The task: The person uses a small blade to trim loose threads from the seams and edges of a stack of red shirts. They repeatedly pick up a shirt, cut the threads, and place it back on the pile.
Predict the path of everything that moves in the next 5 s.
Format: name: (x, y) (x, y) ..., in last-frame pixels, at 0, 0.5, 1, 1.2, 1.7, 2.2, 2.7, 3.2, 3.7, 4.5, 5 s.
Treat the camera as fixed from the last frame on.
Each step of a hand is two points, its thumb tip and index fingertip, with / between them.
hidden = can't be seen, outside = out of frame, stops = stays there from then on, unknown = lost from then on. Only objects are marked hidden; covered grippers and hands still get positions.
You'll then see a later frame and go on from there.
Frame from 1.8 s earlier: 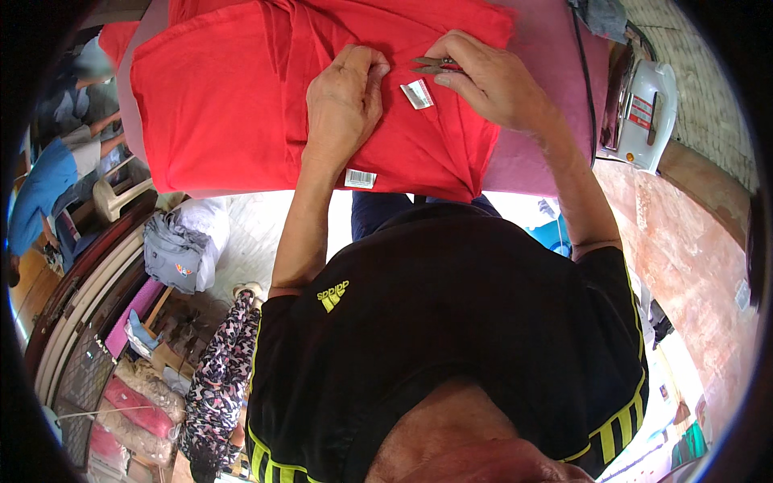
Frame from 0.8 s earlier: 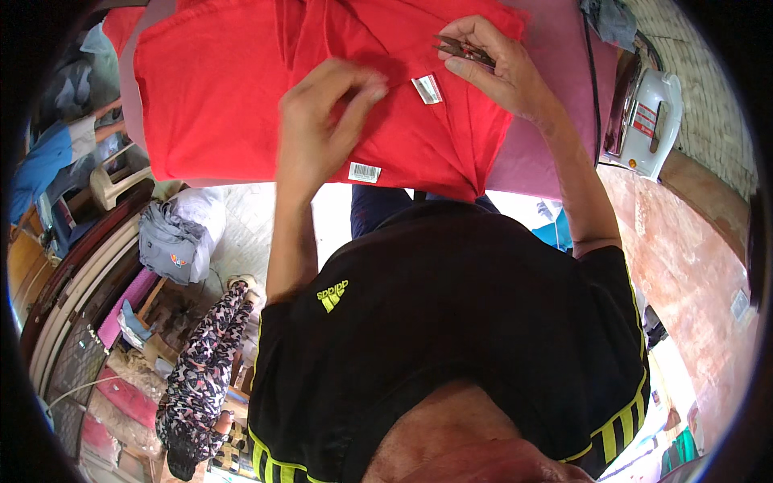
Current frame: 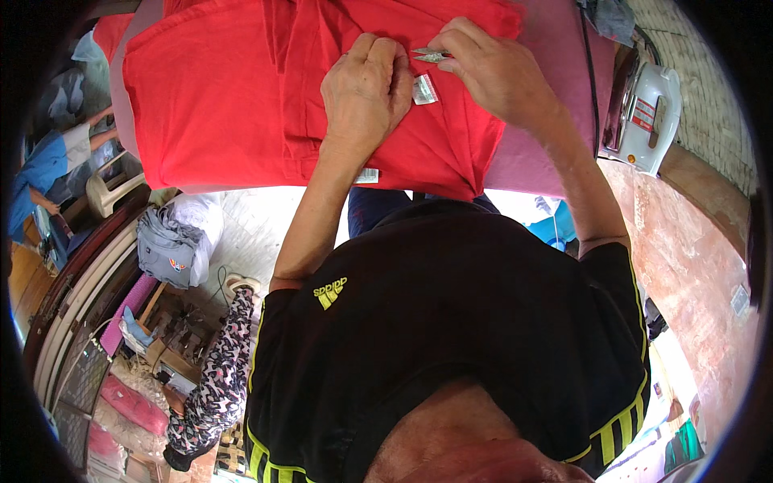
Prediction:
small metal thread snips: (431, 54) (426, 56) (426, 56) (425, 59) (467, 56) (474, 18) (467, 19) (468, 15) (477, 9) (475, 5) (482, 3)
red shirt with barcode tag: (411, 124) (408, 125) (404, 127) (403, 127) (401, 127) (392, 122) (429, 132) (403, 121) stops
left hand: (403, 67)/(398, 58) (404, 65)/(397, 58) (397, 66)/(393, 57) (396, 68)/(393, 58) (375, 115)/(370, 111) (347, 42)/(341, 29) (432, 117)/(431, 106) (384, 148)/(373, 137) (412, 209)/(404, 201) (399, 172)/(380, 165) (390, 76)/(387, 49)
right hand: (443, 63)/(438, 47) (440, 65)/(433, 50) (435, 64)/(430, 50) (432, 66)/(427, 52) (456, 68)/(444, 45) (451, 18)/(454, 8) (450, 9)/(448, 0) stops

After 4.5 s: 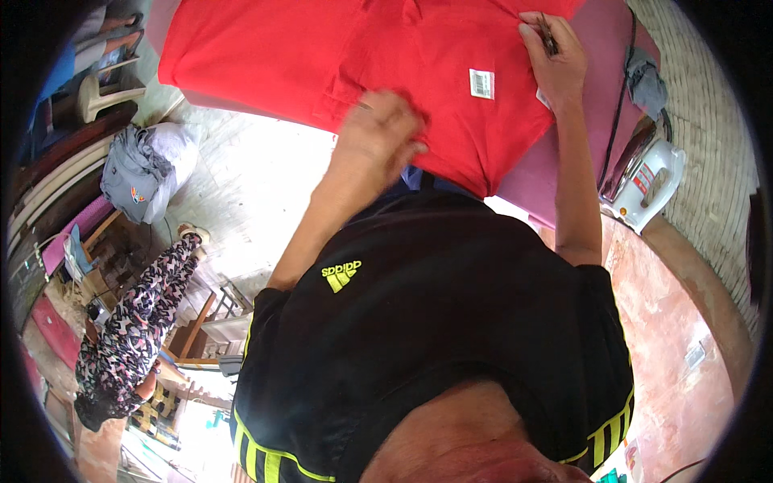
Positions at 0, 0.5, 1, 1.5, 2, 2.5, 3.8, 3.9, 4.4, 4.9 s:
small metal thread snips: (547, 37) (556, 39) (554, 31) (518, 39) (537, 45) (512, 30) (522, 94) (521, 92) (525, 88) (425, 142)
red shirt with barcode tag: hidden hidden hidden hidden hidden hidden (529, 32) (529, 32) (529, 32) (476, 61)
left hand: (428, 144)/(413, 131) (464, 55)/(476, 32) (473, 22)/(511, 12) (488, 30)/(511, 14) (493, 33)/(504, 26) (494, 32)/(502, 31) (427, 64)/(447, 61) (427, 63)/(446, 59) (451, 59)/(463, 46) (330, 94)/(340, 85)
right hand: (526, 29)/(528, 18) (530, 27)/(530, 20) (533, 23)/(542, 10) (494, 31)/(503, 19) (523, 46)/(526, 29) (510, 42)/(517, 29) (514, 86)/(513, 73) (515, 85)/(515, 72) (530, 87)/(527, 70) (427, 129)/(424, 110)

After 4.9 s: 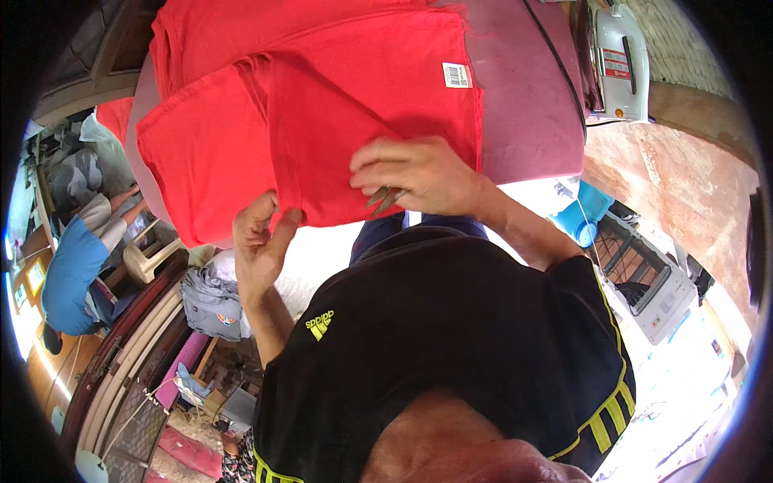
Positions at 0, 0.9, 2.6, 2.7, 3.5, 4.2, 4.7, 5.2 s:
small metal thread snips: (385, 197) (456, 12) (455, 44) (461, 45) (507, 48) (504, 82) (506, 20) outside
red shirt with barcode tag: (362, 115) (389, 119) (388, 110) (389, 108) (397, 121) (401, 121) (399, 115) (395, 125)
left hand: (298, 212)/(300, 201) (388, 36)/(381, 26) (427, 11)/(433, 7) outside (382, 28)/(380, 20) (410, 9)/outside (394, 34)/(391, 26) (372, 43)/(371, 36)
right hand: (383, 184)/(365, 177) (438, 12)/outside (457, 51)/(457, 42) (463, 52)/(462, 41) (512, 56)/(501, 42) (478, 70)/(483, 62) (477, 22)/(458, 8) (419, 15)/outside

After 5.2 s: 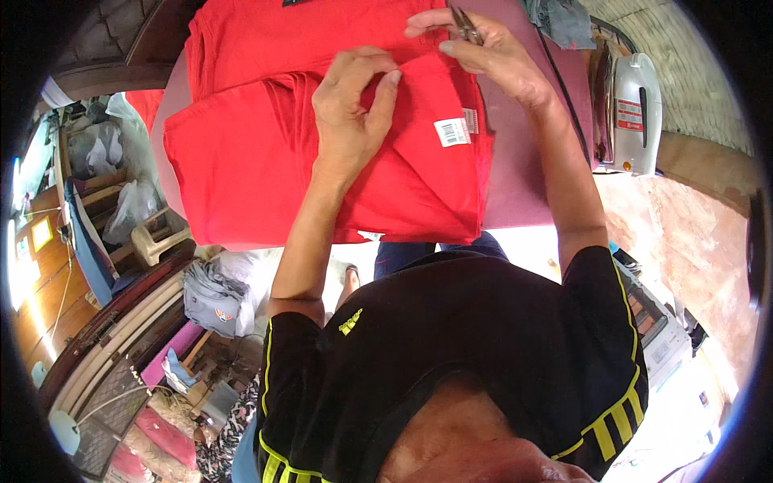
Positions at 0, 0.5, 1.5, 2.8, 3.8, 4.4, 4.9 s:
small metal thread snips: (466, 25) (442, 39) (411, 61) (398, 141) (368, 129) (354, 138) (351, 139)
red shirt with barcode tag: (405, 163) (410, 161) (393, 176) (368, 193) stops
left hand: (394, 78)/(394, 72) (391, 79)/(390, 71) (362, 100)/(355, 100) (349, 142)/(336, 133) (333, 144)/(335, 135) stops
right hand: (443, 55)/(413, 30) (422, 70)/(405, 59) (392, 94)/(397, 81) (371, 149)/(382, 129) (371, 135)/(365, 126) (358, 141)/(359, 132) (357, 144)/(358, 133)

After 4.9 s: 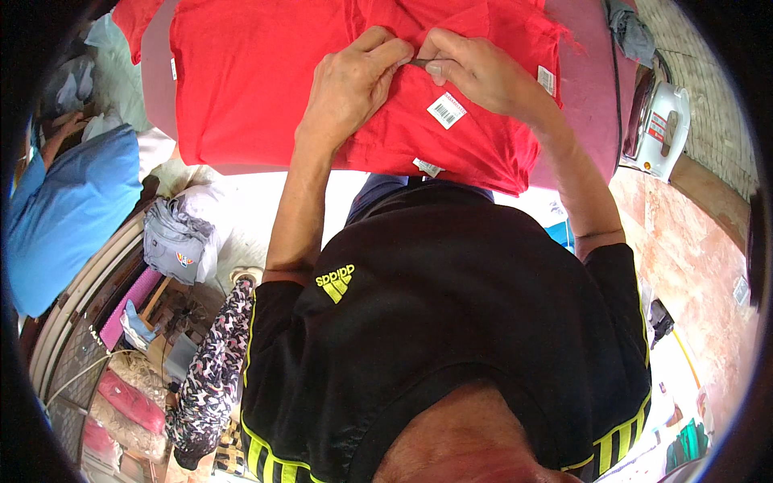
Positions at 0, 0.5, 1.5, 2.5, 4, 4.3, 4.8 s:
small metal thread snips: (422, 63) (432, 55) (414, 65) (480, 33) (484, 108) (484, 102) (447, 89)
red shirt with barcode tag: (408, 123) (410, 123) (404, 124) (419, 119) (419, 119) (422, 134) (409, 130)
left hand: (398, 60)/(404, 54) (403, 64)/(397, 55) (363, 51)/(366, 50) (275, 100)/(269, 104) (384, 104)/(395, 94) (410, 94)/(407, 78) (396, 78)/(393, 76)
right hand: (429, 69)/(428, 59) (442, 64)/(432, 56) (419, 73)/(418, 58) (457, 34)/(441, 12) (475, 107)/(467, 95) (463, 105)/(460, 84) (445, 101)/(445, 83)

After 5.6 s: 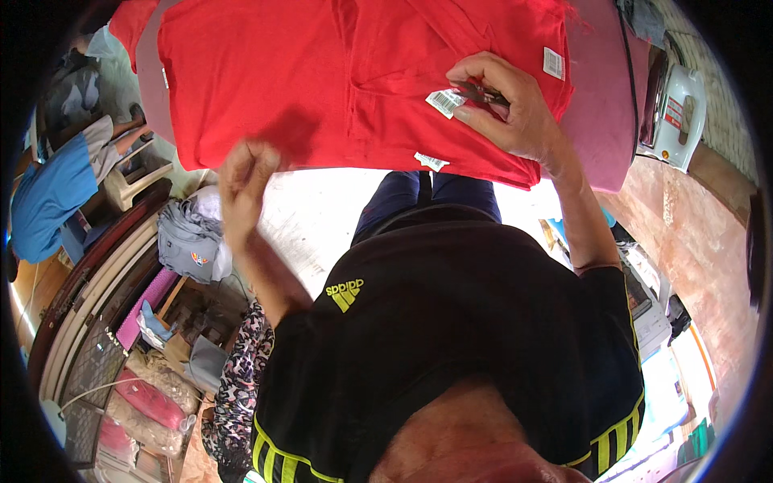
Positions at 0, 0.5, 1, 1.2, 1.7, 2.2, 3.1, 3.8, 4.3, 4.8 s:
small metal thread snips: (481, 95) (491, 99) (501, 89) (498, 86) (506, 79) (506, 85) (467, 38) (430, 20) (448, 24) (423, 15)
left hand: (271, 157)/(270, 163) (402, 104)/(395, 97) (295, 112)/(290, 109) (325, 136)/(316, 128) (273, 144)/(261, 145) (292, 142)/(274, 137) (403, 36)/(415, 11) (385, 27)/(401, 5) (389, 28)/(410, 15) (389, 24)/(411, 11)
right hand: (456, 108)/(448, 80) (467, 98)/(455, 78) (480, 88)/(460, 70) (479, 83)/(458, 66) (488, 77)/(466, 60) (486, 78)/(468, 58) (428, 50)/(423, 17) (411, 41)/(401, 17) (444, 34)/(438, 17) (437, 14)/(427, 5)

